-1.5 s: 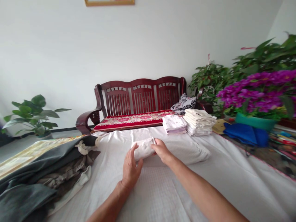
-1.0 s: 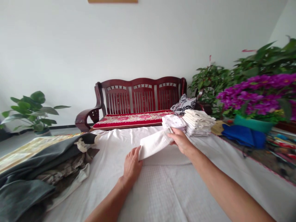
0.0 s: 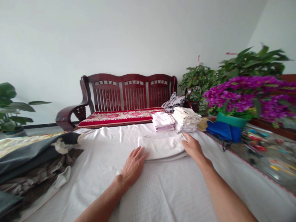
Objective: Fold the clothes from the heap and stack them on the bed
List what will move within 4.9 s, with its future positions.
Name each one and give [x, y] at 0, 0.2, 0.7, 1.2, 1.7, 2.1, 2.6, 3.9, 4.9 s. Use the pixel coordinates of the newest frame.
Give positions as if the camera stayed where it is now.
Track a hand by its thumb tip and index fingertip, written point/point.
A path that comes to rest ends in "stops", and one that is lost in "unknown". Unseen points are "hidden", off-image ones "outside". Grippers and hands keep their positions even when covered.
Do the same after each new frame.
white ribbed garment: [163, 148] [163, 148] [163, 149] [163, 149] [134, 150] [135, 149] [136, 148] stops
left hand: [139, 160]/[148, 153] [139, 161]/[149, 155] [141, 157]/[146, 151] [146, 145]/[145, 144] [114, 145]/[113, 140] [124, 162]/[128, 156] [124, 163]/[126, 155] [113, 166]/[122, 162] [130, 147]/[127, 140]
right hand: [183, 140]/[182, 133] [184, 142]/[183, 134] [184, 144]/[186, 141] [182, 145]/[185, 141] [156, 142]/[159, 134] [153, 144]/[156, 138] [151, 136]/[152, 134] [154, 141]/[157, 137] [144, 146]/[144, 139]

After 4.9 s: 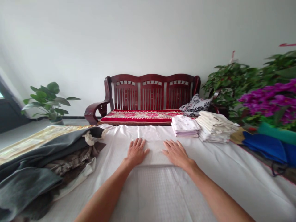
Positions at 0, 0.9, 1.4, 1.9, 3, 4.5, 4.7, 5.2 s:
left hand: [148, 149]/[145, 141] [129, 148]/[126, 141] [139, 148]/[134, 150] [136, 142]/[133, 141] [133, 139]/[134, 140] [133, 140]/[134, 140] [133, 141]/[134, 140] [132, 137]/[134, 140]
right hand: [163, 150]/[163, 142] [178, 138]/[174, 134] [154, 155]/[152, 146] [154, 156]/[153, 147] [143, 172]/[138, 161] stops

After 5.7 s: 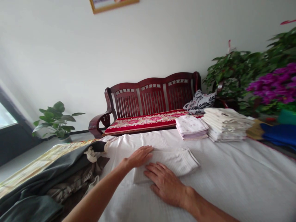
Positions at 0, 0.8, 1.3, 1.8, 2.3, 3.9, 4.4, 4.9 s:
white ribbed garment: [164, 163] [160, 163] [162, 162] [170, 163] [171, 160] [175, 156] [173, 155] [150, 158]
right hand: [150, 186]/[144, 174] [168, 161]/[166, 152] [162, 169]/[157, 159] [173, 143]/[165, 146] [175, 154]/[171, 143] [184, 156]/[190, 154] [182, 141]/[179, 146] [172, 145]/[169, 143]

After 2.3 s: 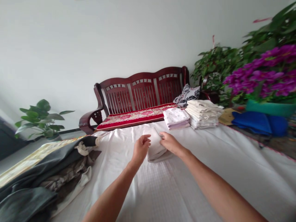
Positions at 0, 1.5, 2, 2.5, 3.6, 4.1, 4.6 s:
white ribbed garment: [157, 147] [161, 143] [157, 142] [139, 147] [141, 149] [143, 148] [143, 148]
left hand: [148, 143]/[151, 137] [163, 153]/[163, 146] [166, 138]/[160, 130] [129, 143]/[129, 143] [142, 150]/[140, 139] [140, 148]/[141, 141] [140, 148]/[140, 139]
right hand: [160, 142]/[158, 133] [168, 143]/[174, 141] [165, 129]/[163, 134] [157, 133]/[155, 132] [150, 160]/[142, 149] [147, 149]/[142, 142] [148, 151]/[146, 141]

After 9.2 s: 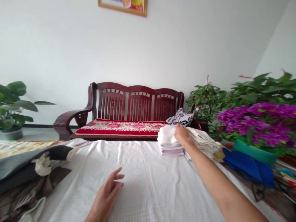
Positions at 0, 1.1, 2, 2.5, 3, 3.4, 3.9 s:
left hand: [121, 181]/[121, 170] [122, 182]/[124, 174] [102, 211]/[107, 189] [97, 212]/[105, 192] [94, 215]/[106, 197] [11, 185]/[27, 169] outside
right hand: [171, 129]/[172, 125] [168, 132]/[169, 131] [151, 185]/[147, 176] [153, 185]/[148, 179] [154, 181]/[150, 175] stops

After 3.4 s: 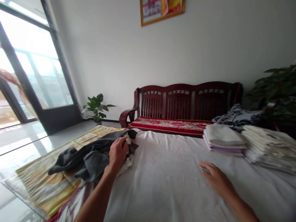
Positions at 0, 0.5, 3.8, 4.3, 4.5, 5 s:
dark grey pants with light cuffs: [92, 165] [92, 164] [271, 178] [220, 173] [217, 174] [204, 171]
dark grey garment with cream trim: [104, 144] [104, 144] [162, 168] [115, 135] [114, 137] [116, 137]
left hand: [126, 142]/[127, 137] [86, 152]/[85, 151] [160, 166]/[162, 150] [106, 135]/[100, 128] [112, 145]/[110, 139] [120, 143]/[119, 139]
right hand: [203, 169]/[198, 165] [203, 169]/[198, 165] [290, 168]/[287, 180] [213, 165]/[215, 156] [207, 165]/[209, 155] [198, 163]/[193, 151]

